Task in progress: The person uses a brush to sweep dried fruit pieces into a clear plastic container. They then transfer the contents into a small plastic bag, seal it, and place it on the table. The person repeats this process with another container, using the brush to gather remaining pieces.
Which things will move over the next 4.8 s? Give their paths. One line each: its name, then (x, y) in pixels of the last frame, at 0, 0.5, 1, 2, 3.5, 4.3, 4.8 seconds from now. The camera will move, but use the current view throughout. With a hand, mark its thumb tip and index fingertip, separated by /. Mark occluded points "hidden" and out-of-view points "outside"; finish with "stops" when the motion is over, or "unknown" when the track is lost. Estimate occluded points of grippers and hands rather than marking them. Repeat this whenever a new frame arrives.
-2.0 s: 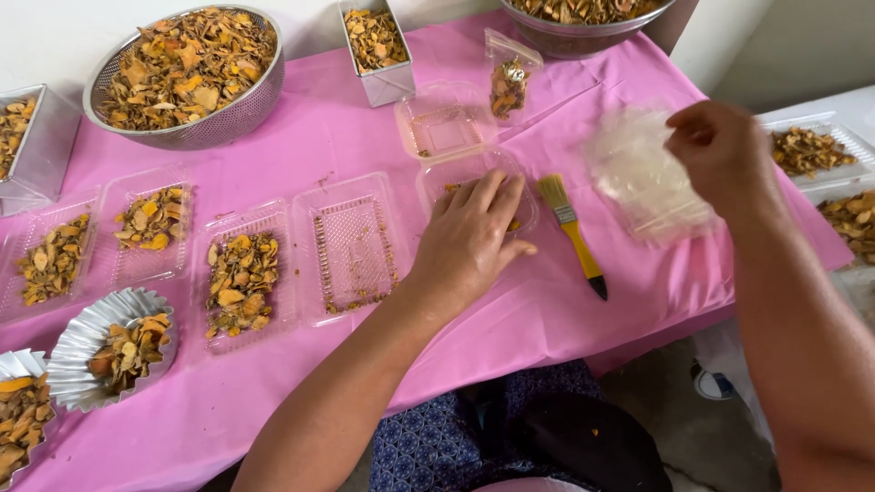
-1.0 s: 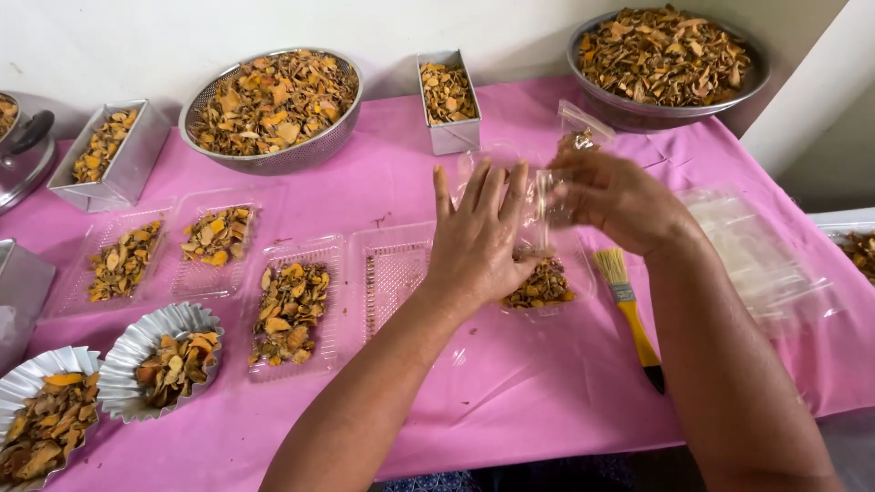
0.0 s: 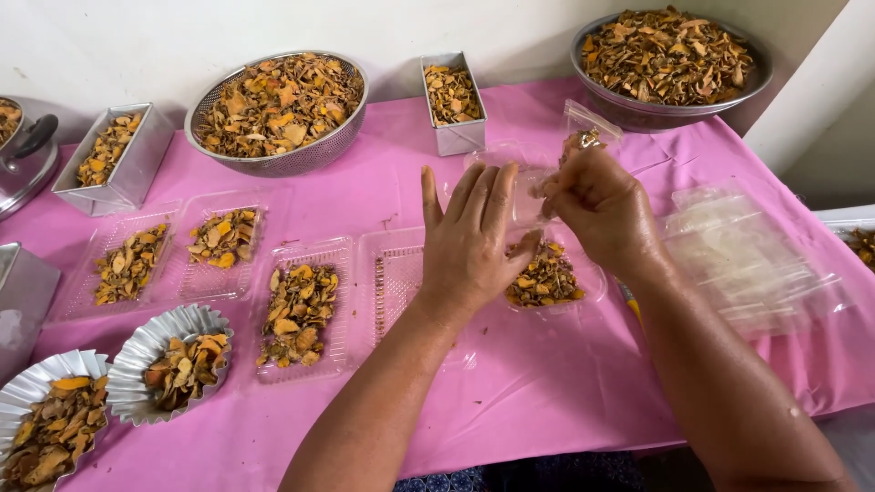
small clear plastic zip bag: (529, 198) (508, 209) (467, 214) (502, 212) (493, 211) (517, 246) (527, 247)
pinch of dried orange-brown slices: hidden hidden hidden hidden (536, 283) (550, 228) (558, 240)
left hand: (537, 238)/(510, 161) (543, 232)/(501, 159) (453, 199)/(471, 147) (531, 260)/(502, 150) (480, 252)/(483, 177) (490, 261)/(516, 201) (498, 268)/(525, 212)
right hand: (546, 192)/(558, 183) (538, 232)/(519, 228) (536, 203)/(542, 99) (519, 308)/(560, 162) (546, 298)/(523, 277) (547, 246)/(549, 214) (543, 270)/(546, 216)

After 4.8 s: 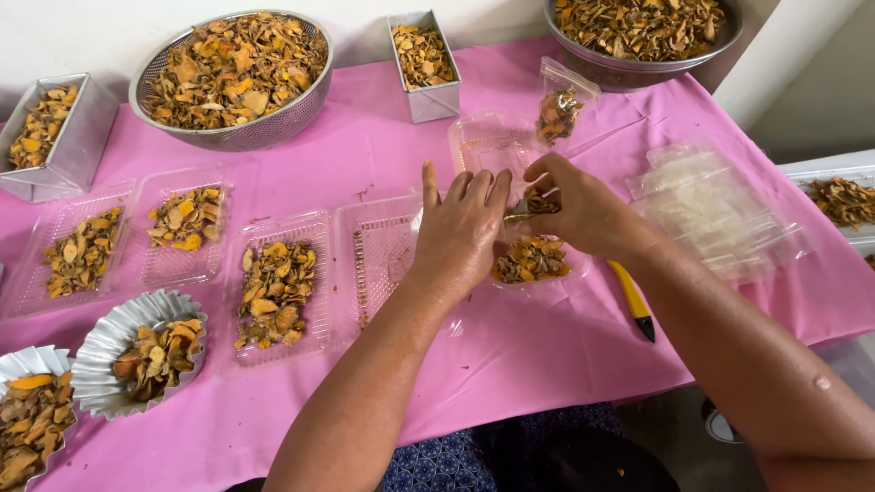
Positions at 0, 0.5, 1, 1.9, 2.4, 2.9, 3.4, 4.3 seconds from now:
small clear plastic zip bag: (509, 212) (503, 196) (502, 189) (462, 165) (456, 170) (460, 161) (454, 158) (485, 164)
pinch of dried orange-brown slices: (539, 204) (519, 178) hidden hidden hidden hidden hidden hidden
left hand: (480, 235)/(505, 176) (511, 225)/(495, 145) (546, 217)/(493, 137) (484, 190)/(467, 122) (469, 197)/(441, 115) (489, 169)/(440, 104) (464, 151)/(447, 122) (512, 182)/(450, 113)
right hand: (525, 234)/(526, 180) (525, 195)/(523, 152) (517, 184)/(513, 176) (507, 231)/(506, 151) (479, 258)/(514, 143) (498, 222)/(532, 149) (521, 210)/(512, 183) (537, 243)/(524, 196)

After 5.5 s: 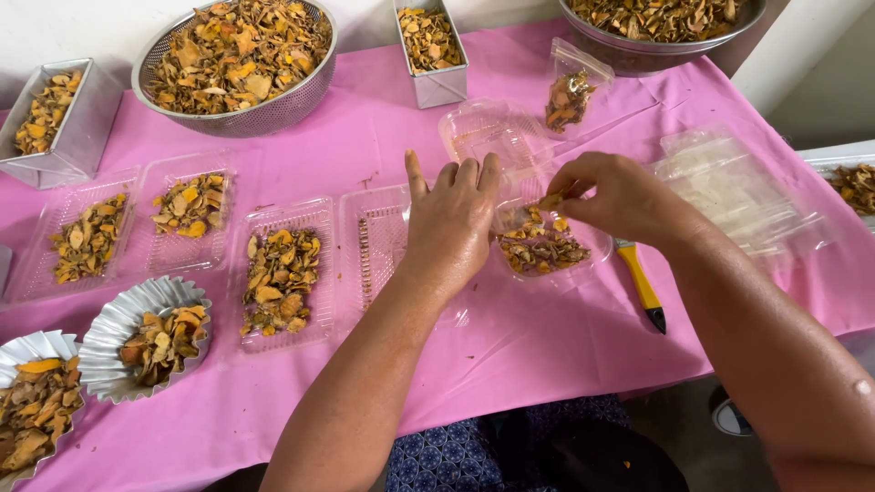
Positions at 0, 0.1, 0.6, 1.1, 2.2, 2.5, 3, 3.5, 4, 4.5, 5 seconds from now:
small clear plastic zip bag: (505, 205) (506, 205) (518, 200) (518, 181) (478, 169) (461, 170) (473, 233) (466, 196) (497, 172) (499, 167) (491, 174)
pinch of dried orange-brown slices: (552, 204) (556, 188) (534, 178) (531, 158) hidden hidden hidden hidden hidden hidden hidden
left hand: (473, 223)/(490, 159) (478, 228)/(492, 161) (512, 231)/(507, 146) (542, 208)/(503, 135) (487, 168)/(494, 93) (457, 166)/(475, 83) (476, 256)/(512, 215) (423, 221)/(529, 180) (528, 185)/(461, 98) (557, 206)/(493, 102) (543, 207)/(499, 108)
right hand: (562, 211)/(549, 191) (566, 196)/(556, 171) (536, 188)/(531, 148) (537, 166)/(533, 146) (583, 236)/(557, 191) (526, 315)/(505, 290) (498, 231)/(528, 232) (523, 172)/(501, 192) (488, 165)/(503, 187) (542, 181)/(521, 197) (525, 192)/(502, 202)

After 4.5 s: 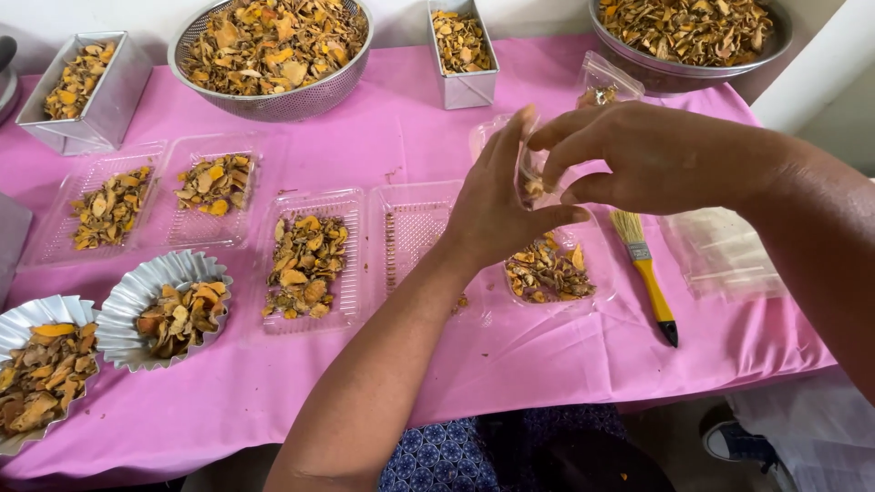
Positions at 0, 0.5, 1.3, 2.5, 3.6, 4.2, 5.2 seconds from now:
small clear plastic zip bag: (533, 171) (526, 177) (504, 151) (520, 167) (477, 139) (494, 163) (485, 138)
left hand: (588, 214)/(531, 108) (577, 213)/(537, 114) (540, 180)/(499, 94) (540, 215)/(521, 123) (516, 167)/(464, 66) (520, 210)/(497, 110) (523, 150)/(480, 81)
right hand: (576, 188)/(554, 202) (559, 197)/(534, 206) (594, 161)/(570, 161) (529, 158)/(537, 123) (546, 282)/(526, 279) (569, 168)/(569, 154) (602, 99)/(569, 90)

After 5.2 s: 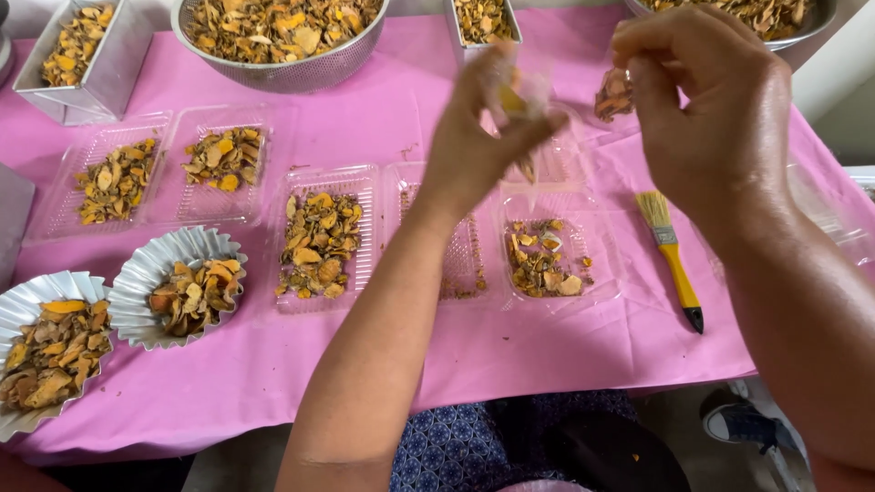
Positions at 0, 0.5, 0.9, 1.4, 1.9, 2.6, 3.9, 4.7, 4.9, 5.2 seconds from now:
small clear plastic zip bag: (517, 109) (503, 139) (516, 160) (561, 161) (524, 110) (514, 125) (565, 161) (504, 107) (419, 62) (426, 60)
left hand: (562, 121)/(511, 47) (550, 161)/(513, 76) (540, 216)/(525, 115) (593, 211)/(581, 119) (535, 123)/(514, 44) (533, 167)/(512, 61) (597, 206)/(584, 132) (542, 137)/(517, 42) (445, 67)/outside (476, 97)/outside
right hand: (648, 67)/(614, 56) (560, 270)/(532, 265) (592, 220)/(570, 203) (586, 148)/(567, 118) (554, 272)/(542, 236) (531, 283)/(524, 295) (597, 141)/(577, 131) (652, 23)/(628, 7) (481, 176)/(464, 182) (443, 208)/(411, 208)

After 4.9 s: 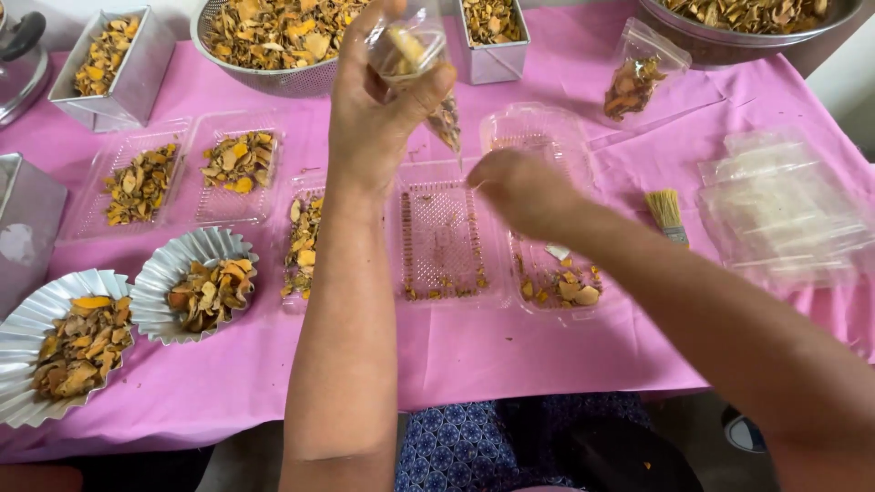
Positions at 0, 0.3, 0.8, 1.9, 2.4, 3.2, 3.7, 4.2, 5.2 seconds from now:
small clear plastic zip bag: (417, 71) (425, 69) (437, 82) (500, 97) (505, 101) (518, 116) (502, 107) (489, 107) (492, 112)
left hand: (441, 76)/(398, 9) (473, 104)/(407, 1) (488, 117)/(421, 19) (564, 148)/(476, 39) (547, 141)/(486, 47) (544, 139)/(515, 48) (551, 124)/(488, 48) (543, 125)/(473, 37) (544, 134)/(490, 52)
right hand: (486, 181)/(469, 186) (450, 211)/(419, 211) (522, 131)/(516, 128) (509, 87)/(500, 98) (521, 111)/(525, 112) (526, 149)/(517, 161) (570, 108)/(558, 86) (572, 264)/(561, 259) (555, 234)/(529, 219)

